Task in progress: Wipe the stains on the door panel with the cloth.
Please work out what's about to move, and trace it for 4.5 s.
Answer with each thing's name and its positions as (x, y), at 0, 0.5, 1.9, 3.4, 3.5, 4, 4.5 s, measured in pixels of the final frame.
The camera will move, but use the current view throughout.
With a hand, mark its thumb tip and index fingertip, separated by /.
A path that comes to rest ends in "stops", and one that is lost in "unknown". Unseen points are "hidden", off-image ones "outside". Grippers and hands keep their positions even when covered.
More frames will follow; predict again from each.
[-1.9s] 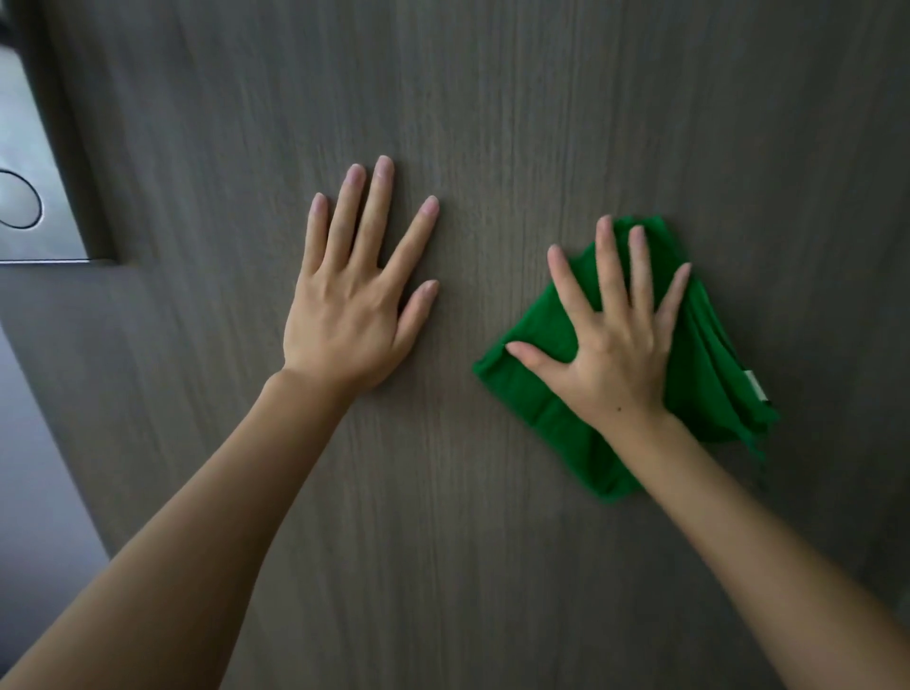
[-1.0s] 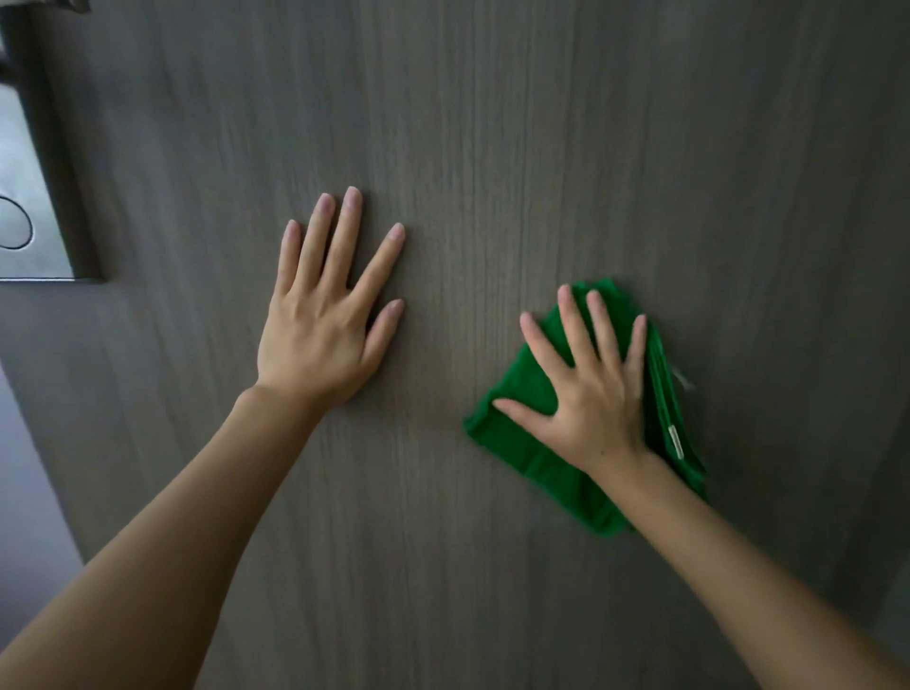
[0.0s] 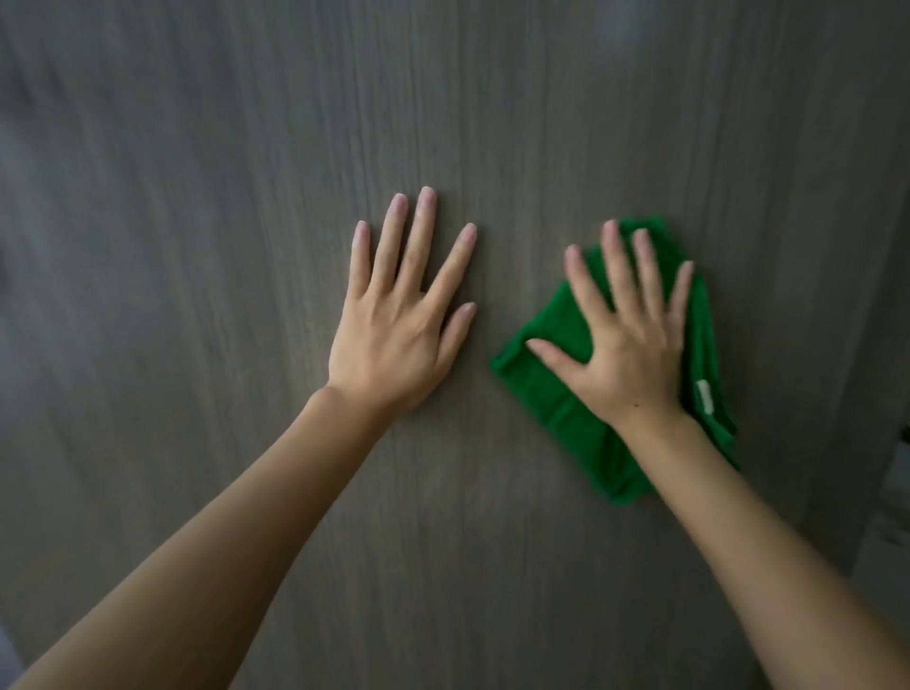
green cloth: (623, 364) (574, 505) (375, 581) (169, 525) (169, 526) (316, 415) (245, 423)
left hand: (470, 294)/(460, 220) (470, 292)/(459, 219) (321, 355)/(315, 289) (55, 321)/(20, 231) (59, 321)/(20, 231) (63, 324)/(19, 233) (63, 328)/(17, 236)
right hand: (528, 327)/(570, 242) (490, 451)/(540, 396) (297, 581)/(290, 520) (94, 566)/(47, 475) (95, 566)/(37, 479) (217, 406)/(219, 314) (136, 426)/(124, 328)

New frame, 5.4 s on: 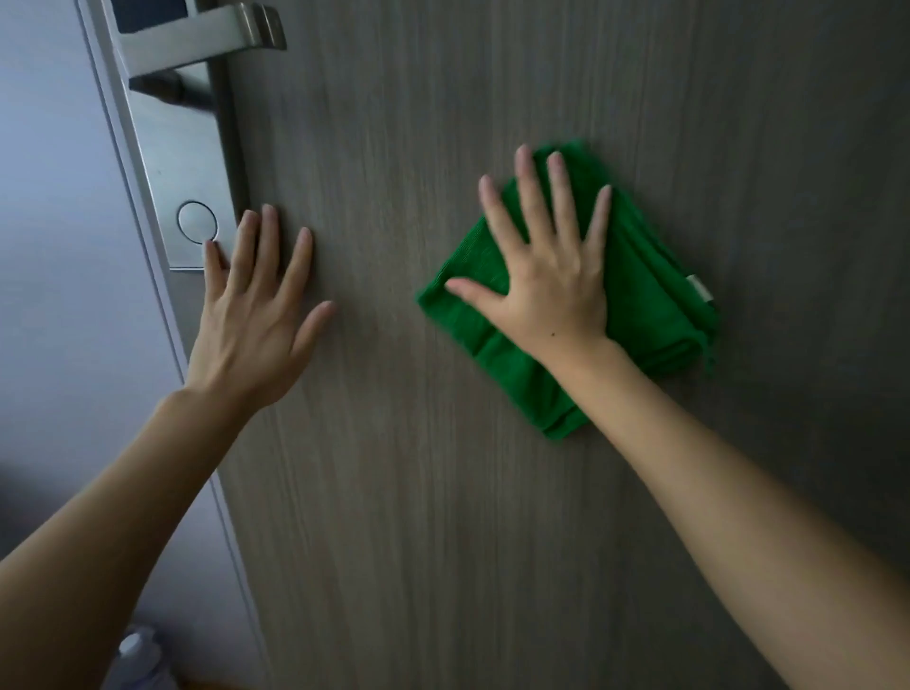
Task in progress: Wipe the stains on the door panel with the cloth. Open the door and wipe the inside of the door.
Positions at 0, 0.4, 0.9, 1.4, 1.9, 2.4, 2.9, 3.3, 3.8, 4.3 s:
green cloth: (576, 292) (513, 391) (554, 573) outside outside outside (581, 174) outside outside hidden
clear amber spray bottle with grey trigger: hidden hidden hidden outside outside outside (335, 273) outside hidden hidden
grey-brown wooden door: (547, 334) (547, 334) (547, 334) (547, 334) (547, 334) (547, 334) (547, 334) (547, 334) (592, 183) (618, 146)
left hand: (329, 301)/(301, 228) (356, 423)/(341, 362) (429, 597)/(413, 528) outside outside outside (379, 363)/(342, 239) outside outside unknown
right hand: (448, 273)/(491, 173) (422, 366)/(441, 342) (488, 497)/(520, 489) outside outside outside (476, 89)/(544, 219) outside (32, 32)/(127, 30) outside

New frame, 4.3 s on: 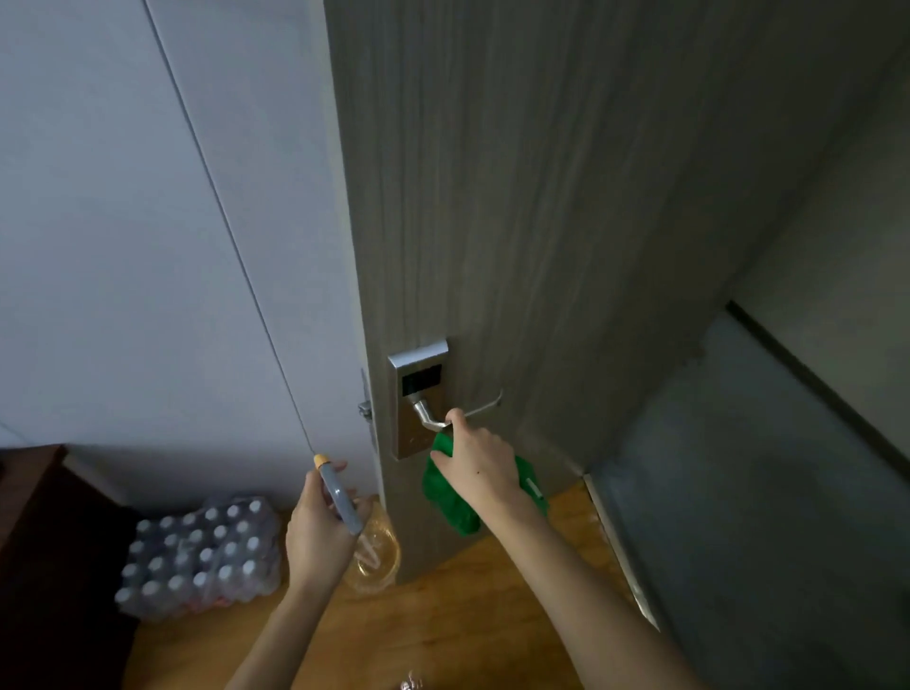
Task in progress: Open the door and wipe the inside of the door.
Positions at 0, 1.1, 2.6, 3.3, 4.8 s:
green cloth: (462, 487) outside outside outside (590, 582)
clear amber spray bottle with grey trigger: (360, 531) (460, 668) outside (880, 594) hidden
grey-brown wooden door: (540, 242) outside outside outside (730, 542)
left hand: (366, 499)/(346, 466) (492, 644)/(494, 589) outside (874, 595)/(874, 564) unknown
right hand: (434, 444)/(447, 415) (637, 611)/(704, 596) outside outside (600, 564)/(606, 576)

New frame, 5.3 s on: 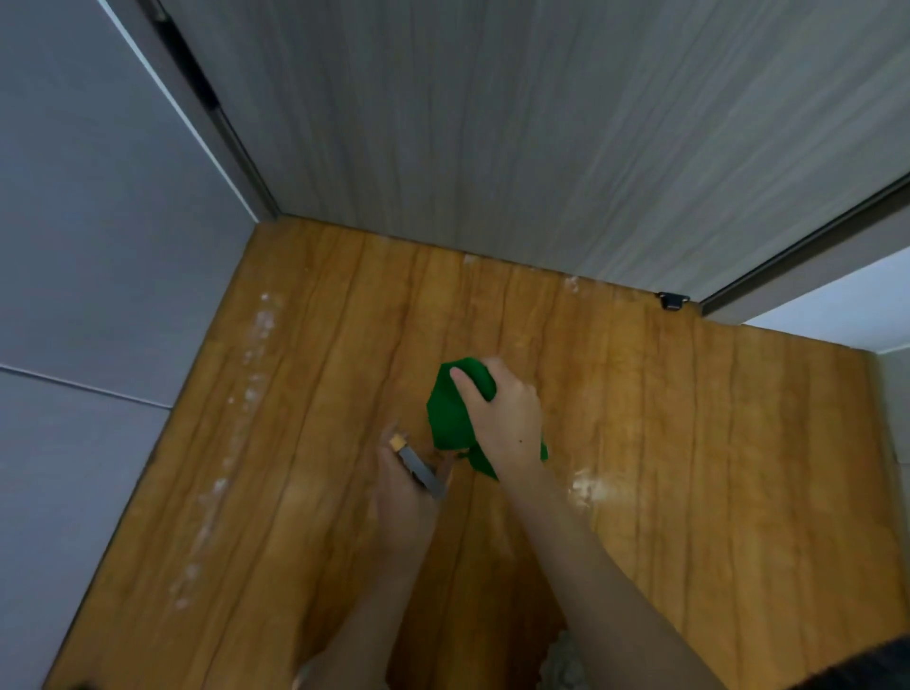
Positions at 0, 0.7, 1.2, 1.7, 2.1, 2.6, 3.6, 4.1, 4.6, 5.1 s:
green cloth: (462, 415) (706, 149) hidden hidden hidden hidden hidden hidden hidden hidden
right hand: (456, 366)/(470, 369) outside/(677, 55) unknown

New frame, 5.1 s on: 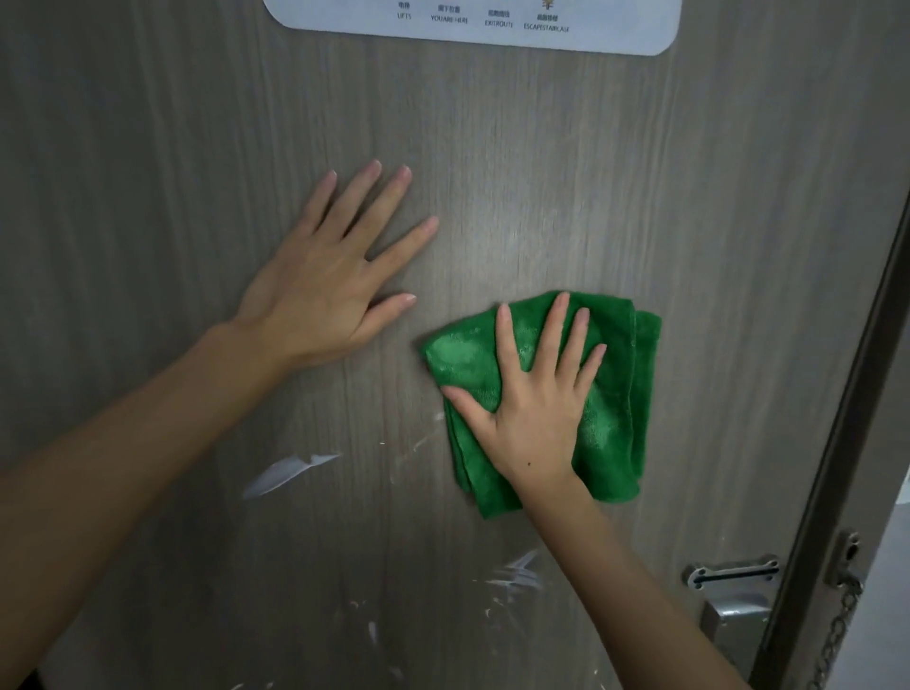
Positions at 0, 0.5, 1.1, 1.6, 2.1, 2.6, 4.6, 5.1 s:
green cloth: (547, 401) (571, 345) (573, 366) (528, 574) outside outside outside outside
left hand: (412, 285)/(426, 205) (414, 283)/(430, 205) (428, 305)/(431, 225) (459, 526)/(443, 416) outside/(476, 665) outside unknown
right hand: (447, 372)/(509, 299) (480, 305)/(543, 237) (562, 308)/(566, 284) (500, 488)/(523, 470) outside outside outside outside

